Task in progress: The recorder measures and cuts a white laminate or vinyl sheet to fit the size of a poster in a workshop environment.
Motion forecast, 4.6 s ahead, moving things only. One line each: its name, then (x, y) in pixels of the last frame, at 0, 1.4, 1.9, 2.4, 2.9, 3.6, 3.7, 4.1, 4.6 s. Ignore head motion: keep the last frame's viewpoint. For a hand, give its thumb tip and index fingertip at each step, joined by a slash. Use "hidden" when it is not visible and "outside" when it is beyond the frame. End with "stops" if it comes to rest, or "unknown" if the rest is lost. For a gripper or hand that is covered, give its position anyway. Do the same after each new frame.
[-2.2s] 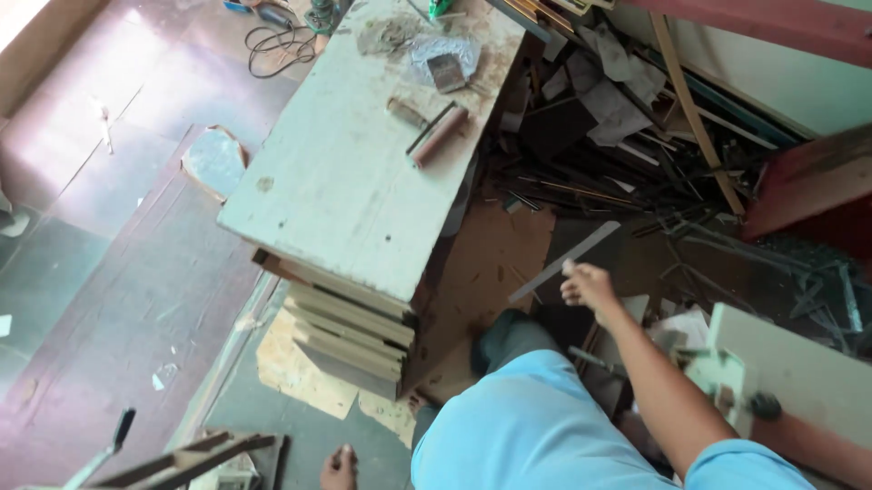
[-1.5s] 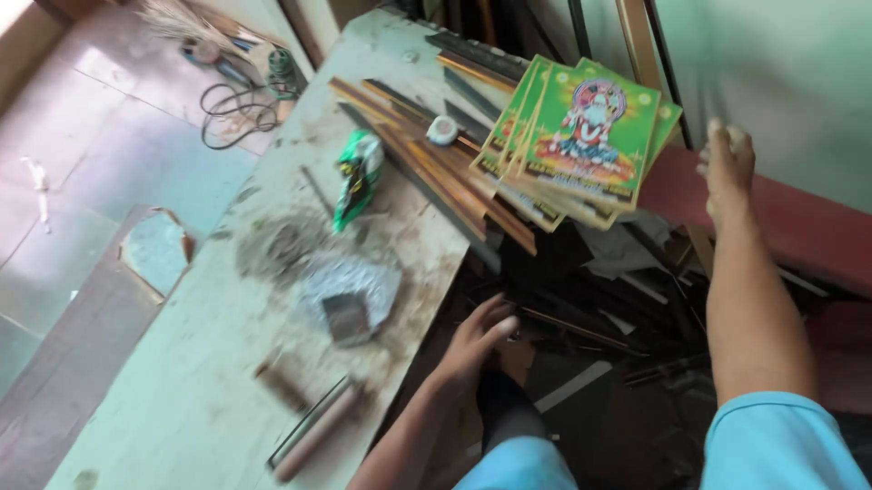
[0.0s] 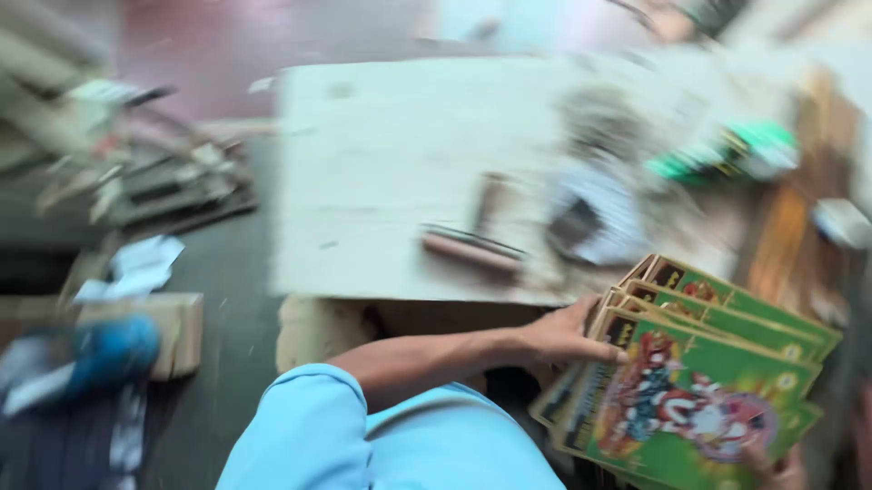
stack of green poster boards: (688, 388) (413, 215) (418, 239) (434, 246) (249, 416) outside outside outside outside
left hand: (614, 354)/(605, 299) (377, 272)/(331, 210) (368, 260)/(322, 213) (355, 309)/(320, 268) outside/(224, 480) outside outside outside outside
right hand: (734, 422)/(751, 387) (447, 252)/(461, 193) (468, 248)/(445, 201) (488, 265)/(467, 226) (318, 390)/(304, 363) outside outside outside outside

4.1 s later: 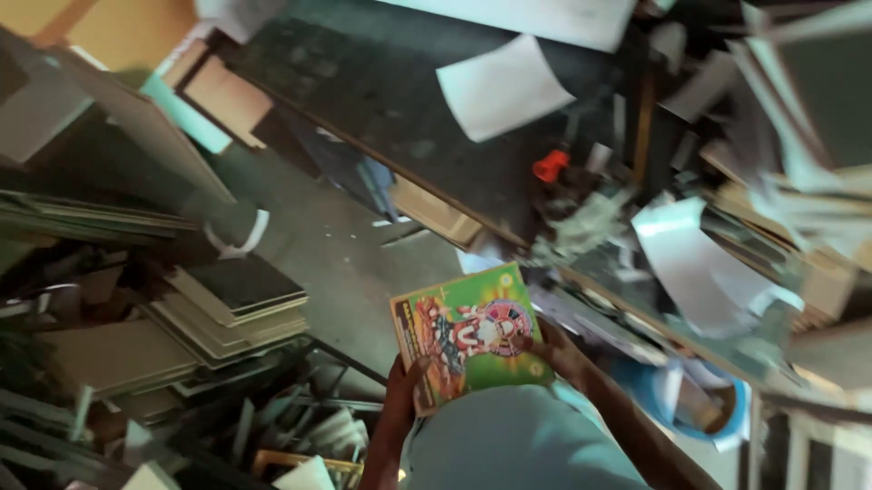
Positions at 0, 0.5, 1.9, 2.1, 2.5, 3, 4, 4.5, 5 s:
stack of green poster boards: (470, 335) (327, 90) outside outside outside outside outside stops
small white laminate sheet: (503, 87) (503, 87) outside outside outside outside outside (850, 106) hidden
left hand: (424, 360)/(422, 343) (301, 158)/(307, 156) (267, 22)/(245, 1) (252, 6)/outside (234, 3)/outside (208, 15)/outside unknown
right hand: (512, 339)/(508, 322) (383, 120)/(392, 125) outside outside outside outside (682, 87)/(690, 79) outside (634, 87)/(638, 89)

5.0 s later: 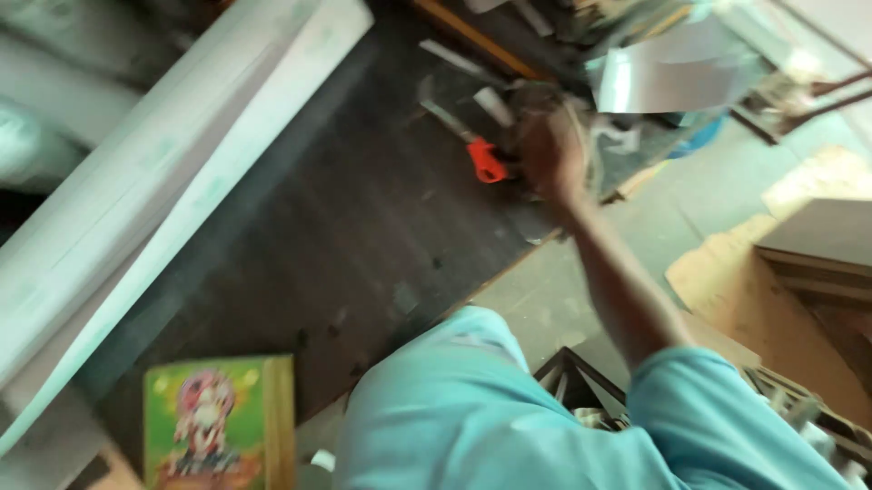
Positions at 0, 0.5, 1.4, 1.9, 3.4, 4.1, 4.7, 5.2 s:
stack of green poster boards: (218, 425) (241, 426) outside outside outside outside outside outside
right hand: (525, 137)/(530, 135) (352, 339)/(320, 296) (290, 349)/(290, 334) (262, 362)/(266, 348) (298, 391)/(289, 372) (292, 401)/(286, 372) (323, 426)/(281, 366) (322, 420)/(285, 363)

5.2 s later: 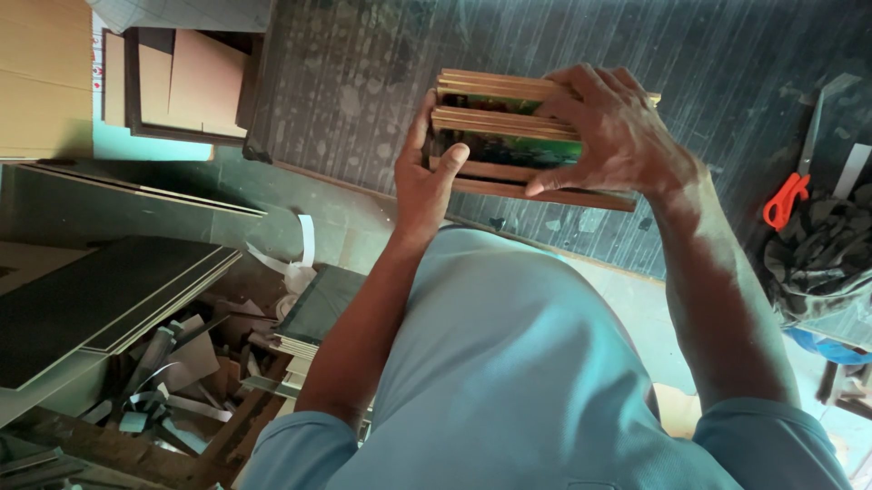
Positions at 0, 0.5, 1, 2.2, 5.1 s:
stack of green poster boards: (531, 139) (531, 138) (515, 176) (755, 197) hidden
left hand: (466, 145)/(432, 95) (461, 147)/(430, 96) (422, 164)/(433, 115) (655, 168)/(614, 132) (698, 57)/(690, 61)
right hand: (531, 202)/(541, 121) (536, 180)/(541, 120) (541, 229)/(539, 125) (784, 240)/(781, 226) outside

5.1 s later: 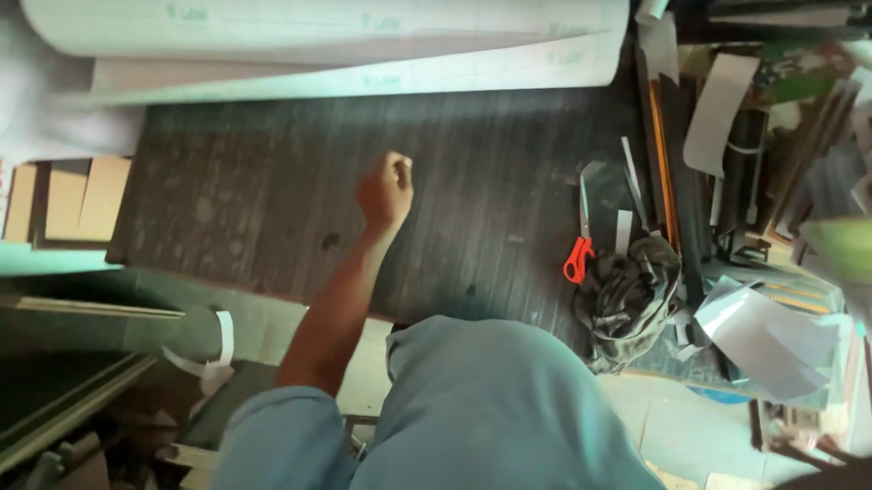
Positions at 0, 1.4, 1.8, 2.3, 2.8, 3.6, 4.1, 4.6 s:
single green poster board with dark back: (842, 249) (627, 271) (370, 298) (266, 295) (232, 353) (283, 356) (299, 386) (277, 367)
large white laminate roll: (341, 41) (303, 149) (161, 316) (138, 360) (158, 328) (100, 355) (178, 311) (157, 324)
left hand: (413, 164)/(412, 167) (331, 223)/(339, 240) (182, 341)/(190, 341) (242, 390)/(244, 389) (247, 390)/(262, 390) (248, 394)/(259, 394) (263, 433)/(276, 430) (247, 425)/(264, 420)
right hand: (807, 204)/(803, 209) (653, 332)/(660, 330) (399, 348)/(400, 348) (293, 336)/(301, 333) (270, 359)/(243, 359) (354, 343)/(304, 331) (404, 259)/(407, 244) (390, 242)/(397, 233)

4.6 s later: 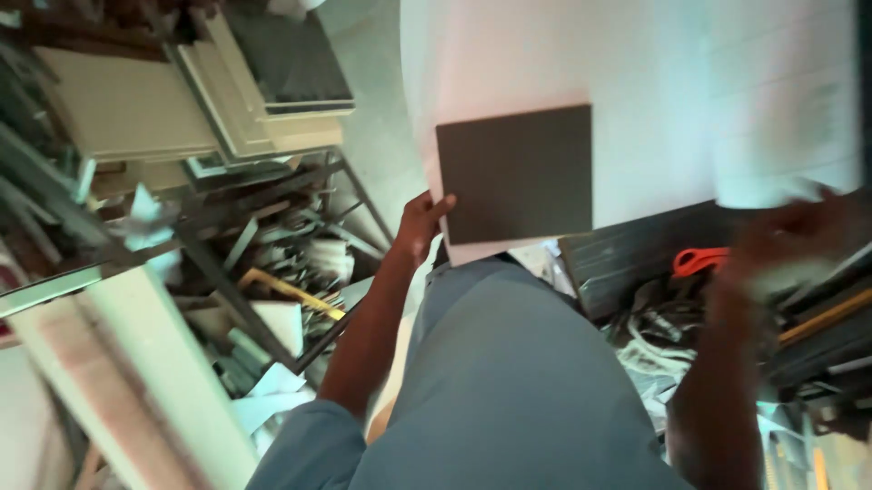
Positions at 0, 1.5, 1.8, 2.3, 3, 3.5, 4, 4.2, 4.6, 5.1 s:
single green poster board with dark back: (518, 174) (490, 149) (494, 145) (508, 162) (528, 155) (521, 149) (526, 150) (527, 153) (526, 151) (537, 153)
large white laminate roll: (695, 95) (604, 63) (639, 81) (688, 88) (714, 85) (753, 92) (762, 101) (759, 102) (763, 99) (772, 91)
orange-handled scissors: (703, 260) (703, 260) (703, 260) (714, 228) (714, 231) (673, 284) (665, 249) (655, 239) (651, 240) (655, 214)
left hand: (449, 197)/(452, 201) (443, 183)/(444, 179) (442, 182)/(447, 174) (456, 188)/(460, 182) (478, 191)/(481, 184) (468, 185)/(472, 183) (470, 185)/(473, 182) stops
right hand: (786, 196)/(790, 190) (686, 250)/(736, 226) (714, 224)/(735, 221) (682, 223)/(716, 226) (697, 251)/(698, 226) (677, 302)/(662, 296) (668, 262)/(641, 267) (665, 258)/(636, 257) (652, 264)/(638, 262) (658, 238)/(642, 237)

